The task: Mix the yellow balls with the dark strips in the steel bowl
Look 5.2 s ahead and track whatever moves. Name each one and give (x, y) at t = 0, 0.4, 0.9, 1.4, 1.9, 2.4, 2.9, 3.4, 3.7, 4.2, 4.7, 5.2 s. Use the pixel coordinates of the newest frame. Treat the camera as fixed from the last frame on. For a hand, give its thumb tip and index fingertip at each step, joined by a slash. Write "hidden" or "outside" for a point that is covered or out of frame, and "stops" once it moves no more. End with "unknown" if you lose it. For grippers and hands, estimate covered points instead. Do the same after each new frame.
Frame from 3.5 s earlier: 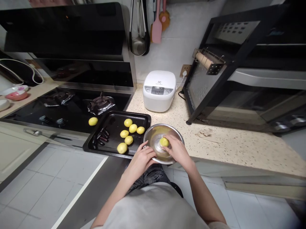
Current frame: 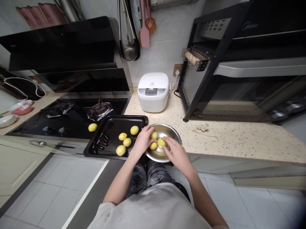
yellow ball: (134, 130) (134, 130) (137, 132) (139, 134) (162, 149) (166, 152) stops
yellow ball: (127, 142) (127, 142) (127, 142) (127, 142) (127, 142) (127, 142) (127, 142) (137, 138) (143, 135) (154, 131) (160, 132) (162, 133)
left hand: (155, 139)/(156, 133) (154, 136)/(155, 136) (138, 136)/(144, 130) (142, 137)/(143, 131) (162, 154)/(167, 145) (165, 156)/(168, 148) (156, 148)/(159, 144) (131, 144)/(134, 137) (128, 144)/(133, 140) (155, 135)/(160, 128) (161, 135)/(166, 132) (158, 135)/(164, 134)

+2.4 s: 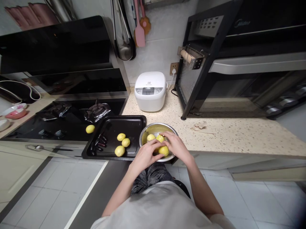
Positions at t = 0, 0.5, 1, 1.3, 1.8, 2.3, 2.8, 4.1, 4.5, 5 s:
yellow ball: (126, 142) (126, 142) (136, 138) (142, 135) (152, 130) (158, 131) (161, 132) stops
yellow ball: (120, 151) (120, 151) (120, 151) (120, 151) (120, 151) (120, 151) (120, 151) (157, 148) (169, 139) (168, 138)
left hand: (163, 154)/(167, 146) (155, 147)/(157, 143) (130, 144)/(133, 137) (126, 145)/(132, 140) (153, 134)/(157, 127) (159, 134)/(164, 131) (156, 134)/(162, 133) (166, 153)/(158, 136) (169, 154)/(167, 138) (168, 151)/(165, 138)
right hand: (165, 140)/(158, 135) (164, 139)/(157, 136) (164, 140)/(158, 136) (164, 142)/(157, 137) (163, 143)/(156, 135) (163, 145)/(154, 139) (162, 145)/(156, 142) (161, 152)/(154, 141) (168, 142)/(168, 135) (168, 140)/(166, 134)

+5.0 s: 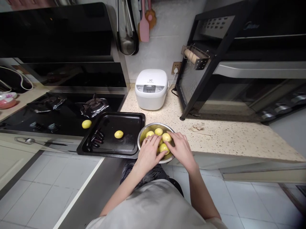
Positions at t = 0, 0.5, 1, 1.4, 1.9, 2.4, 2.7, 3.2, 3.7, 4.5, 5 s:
yellow ball: (119, 134) (119, 134) (119, 134) (128, 135) (138, 137) (146, 142) (148, 145) stops
left hand: (167, 151)/(164, 137) (165, 151)/(164, 140) (166, 150)/(164, 138) (124, 135)/(126, 128) (142, 140)/(140, 134) (147, 146)/(149, 138) (148, 146)/(149, 141) (121, 138)/(124, 133) (104, 136)/(105, 132) (125, 134)/(129, 132) (146, 140)/(151, 140)
right hand: (166, 139)/(165, 133) (167, 138)/(163, 133) (166, 137)/(161, 133) (165, 143)/(160, 139) (155, 151)/(150, 148) (151, 152)/(148, 153) (151, 152)/(150, 154) (162, 147)/(160, 149) (163, 149)/(160, 150) (163, 149)/(157, 148) (164, 150)/(158, 149)

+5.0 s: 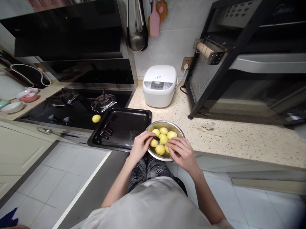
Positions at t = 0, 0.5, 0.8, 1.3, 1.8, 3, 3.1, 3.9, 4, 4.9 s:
dark purple strip: hidden hidden hidden hidden (132, 135) (158, 143) stops
left hand: (152, 137)/(157, 137) (153, 138)/(157, 137) (124, 131)/(127, 127) (112, 131)/(115, 129) (137, 134)/(140, 133) (109, 134)/(115, 130) (108, 135)/(113, 132) (161, 149)/(164, 145) (162, 149)/(165, 146) (125, 132)/(126, 129)
right hand: (170, 148)/(164, 146) (170, 148)/(164, 147) (169, 148)/(164, 147) (170, 148)/(166, 147) (169, 148)/(165, 147) (170, 148)/(165, 147) (170, 148)/(165, 147) (164, 150)/(159, 143) stops

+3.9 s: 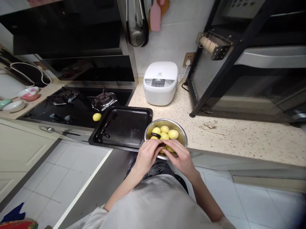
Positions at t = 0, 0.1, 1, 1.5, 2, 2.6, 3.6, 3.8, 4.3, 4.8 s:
dark purple strip: hidden hidden hidden hidden (151, 132) (171, 138) stops
dark purple strip: hidden hidden hidden hidden hidden hidden hidden hidden (146, 131) (161, 129)
left hand: (162, 147)/(165, 143) (163, 147)/(166, 145) (126, 130)/(127, 127) (106, 127)/(107, 125) (146, 135)/(149, 133) (146, 141)/(149, 137) (103, 131)/(108, 129) (103, 130)/(109, 130) (148, 130)/(150, 130) (160, 127)/(163, 128)
right hand: (166, 149)/(160, 141) (167, 148)/(160, 143) (166, 149)/(166, 148) (170, 147)/(169, 146) (174, 144)/(169, 138) (175, 139)/(171, 136) (177, 140)/(174, 137) (178, 140)/(175, 137) (177, 140)/(172, 138) (177, 140)/(173, 139)

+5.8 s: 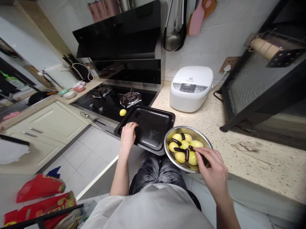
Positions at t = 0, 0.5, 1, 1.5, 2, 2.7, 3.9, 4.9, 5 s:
dark purple strip: hidden hidden (179, 150) (194, 142) (192, 140) stops
left hand: (132, 129)/(139, 127) (130, 129)/(133, 128) (173, 152)/(180, 150) (168, 149)/(174, 144) (157, 138)/(160, 137) (123, 128)/(126, 125) (181, 141)/(186, 139) (124, 132)/(122, 128) (124, 131)/(122, 127)
right hand: (197, 153)/(193, 150) (198, 153)/(194, 150) (183, 158)/(180, 149) (201, 141)/(197, 141) (198, 141)/(194, 139) (199, 148)/(194, 147) (200, 152)/(195, 150) stops

